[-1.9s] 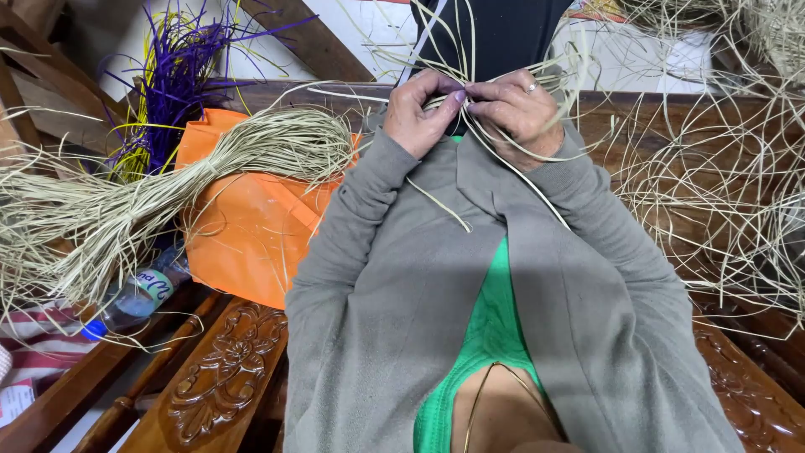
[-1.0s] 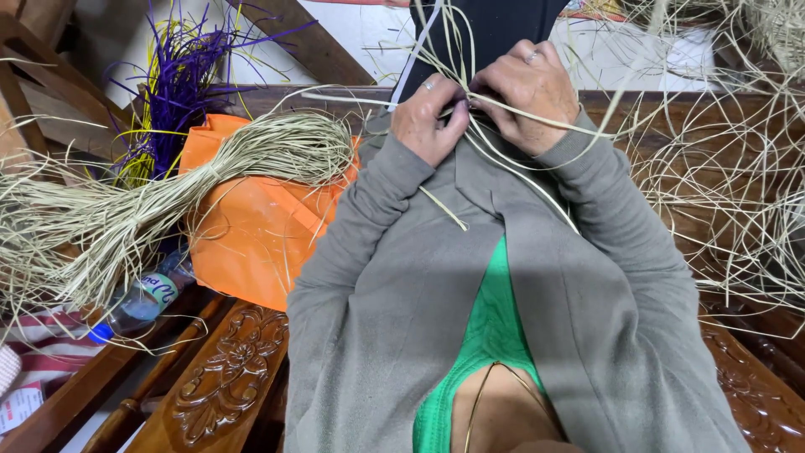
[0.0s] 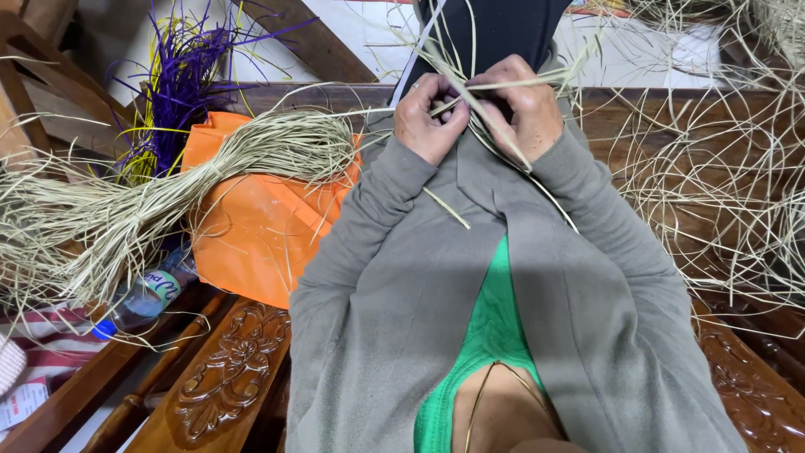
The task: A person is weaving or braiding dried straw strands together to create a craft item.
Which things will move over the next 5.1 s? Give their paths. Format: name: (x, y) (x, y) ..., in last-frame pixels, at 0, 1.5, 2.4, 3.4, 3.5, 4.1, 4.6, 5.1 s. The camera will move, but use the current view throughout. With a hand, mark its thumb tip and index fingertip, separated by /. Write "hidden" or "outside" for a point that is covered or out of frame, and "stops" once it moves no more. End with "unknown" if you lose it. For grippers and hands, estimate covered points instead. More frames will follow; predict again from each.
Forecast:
left hand: (460, 102)/(456, 98) (462, 108)/(454, 107) (456, 114)/(452, 114) (449, 102)/(428, 123) (451, 104)/(442, 117) (444, 122)/(455, 107) (454, 101)/(457, 100) (450, 100)/(451, 96)
right hand: (470, 96)/(470, 84) (395, 218)/(402, 198) (461, 125)/(463, 121) (463, 107)/(468, 104) (465, 106)/(469, 105) (441, 108)/(453, 88) (469, 124)/(474, 126) (461, 142)/(466, 138)

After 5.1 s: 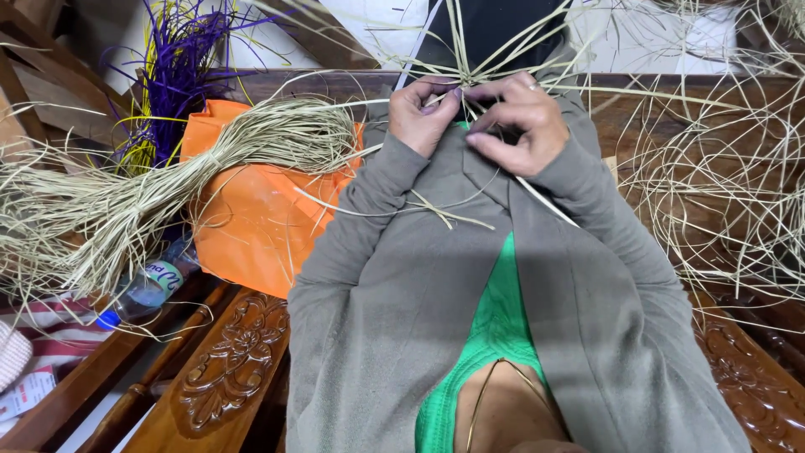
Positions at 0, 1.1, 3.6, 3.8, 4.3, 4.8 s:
left hand: (456, 92)/(457, 87) (458, 96)/(462, 86) (472, 84)/(464, 88) (464, 83)/(460, 87) (465, 76)/(460, 83) (460, 82)/(455, 77)
right hand: (467, 137)/(472, 133) (481, 75)/(493, 83) (550, 147)/(571, 118) (482, 128)/(474, 53) (694, 98)/outside (476, 99)/(469, 81)

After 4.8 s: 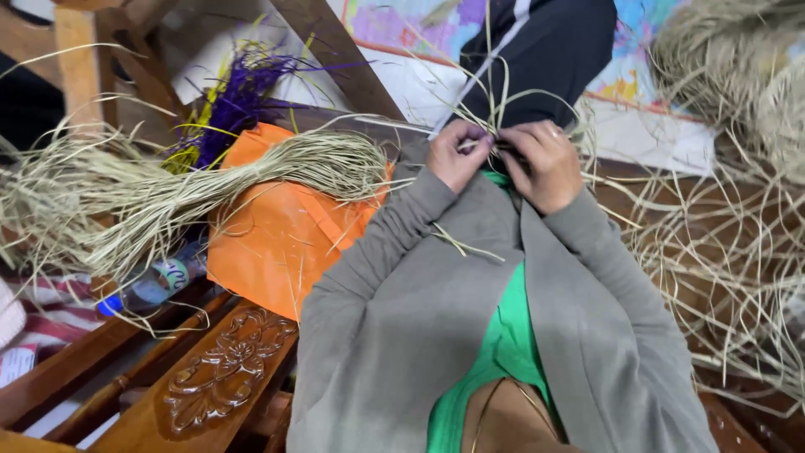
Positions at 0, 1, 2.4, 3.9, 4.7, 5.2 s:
partly woven straw piece: (494, 132) (494, 137) (500, 151) (500, 144) (489, 139) (494, 144)
left hand: (489, 135)/(484, 131) (490, 138)/(485, 140) (495, 152)/(493, 150) (489, 152)/(490, 151) (483, 148)/(484, 145) (486, 144)/(487, 146)
right hand: (503, 147)/(501, 131) (504, 143)/(503, 134) (459, 188)/(445, 183) (511, 154)/(510, 152) (495, 138)/(495, 135) (500, 146)/(497, 149)

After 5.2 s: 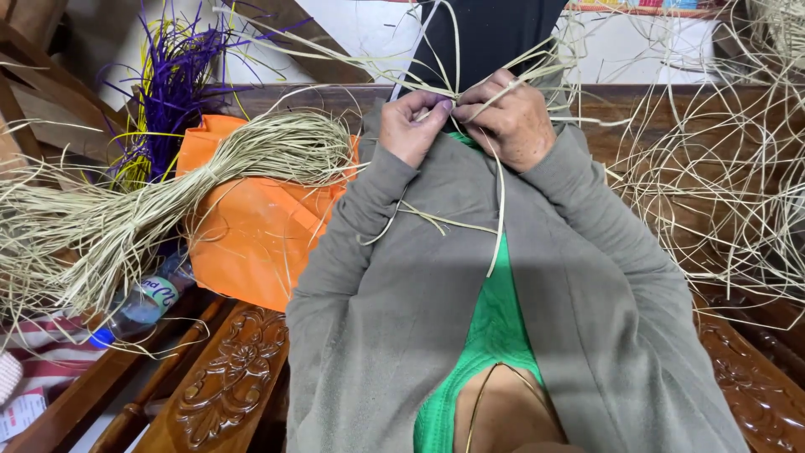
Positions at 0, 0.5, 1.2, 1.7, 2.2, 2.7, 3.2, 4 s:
partly woven straw piece: (454, 104) (453, 104) (455, 106) (454, 103) (460, 100) (465, 87) (460, 93) (452, 107)
left hand: (447, 103)/(450, 104) (446, 107)/(443, 113) (444, 102)/(448, 102) (444, 100)/(446, 99) (450, 94)/(450, 94) (452, 93)/(451, 93) (447, 90)/(446, 88) (436, 76)/(421, 96)
right hand: (458, 109)/(455, 112) (455, 83)/(455, 86) (449, 142)/(459, 121) (637, 86)/(640, 76) (525, 284)/(512, 252) (463, 126)/(474, 113) (463, 127)/(475, 74) (484, 109)/(483, 116)

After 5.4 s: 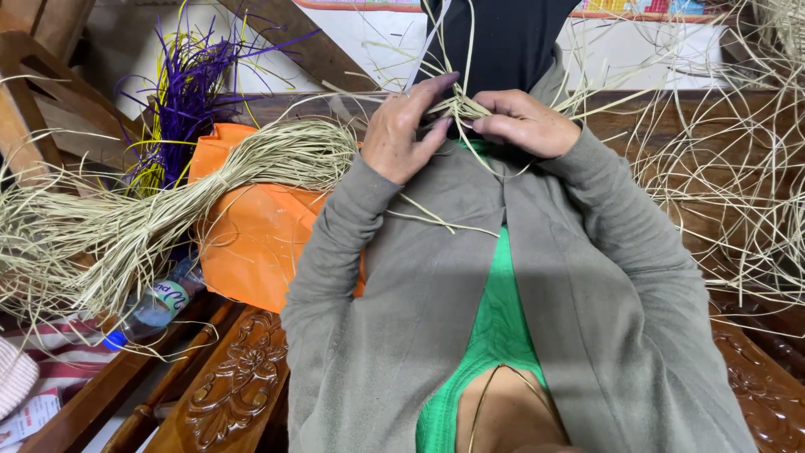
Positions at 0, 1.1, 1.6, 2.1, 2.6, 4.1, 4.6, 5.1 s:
partly woven straw piece: (460, 107) (464, 111) (469, 145) (477, 113) (450, 110) (460, 128) stops
left hand: (446, 119)/(455, 77) (468, 128)/(463, 69) (481, 134)/(507, 87) outside (452, 92)/(458, 44) (472, 118)/(461, 113) stops
right hand: (473, 122)/(484, 131) (478, 118)/(481, 138) (492, 137)/(488, 137) (512, 110)/(500, 105) (497, 111)/(488, 105) unknown

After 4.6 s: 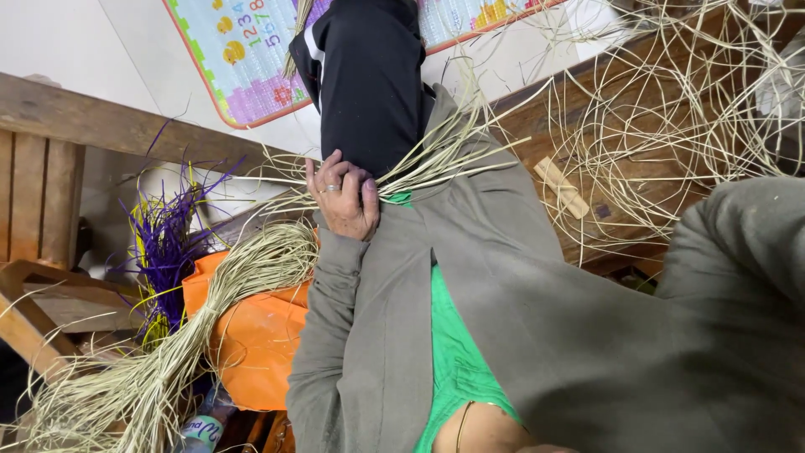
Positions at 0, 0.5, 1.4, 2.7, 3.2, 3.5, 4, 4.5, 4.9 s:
tied bundle of pale straw: (201, 322) (201, 322) (201, 322) (201, 322) (203, 326) (201, 352) (200, 355) stops
left hand: (370, 181)/(364, 179) (368, 181)/(363, 181) (336, 218)/(334, 220) (246, 246)/(243, 240) (238, 251)/(250, 256) (172, 355)/(211, 327) (154, 388)/(190, 355) (141, 408)/(177, 372) (139, 412)/(176, 375)

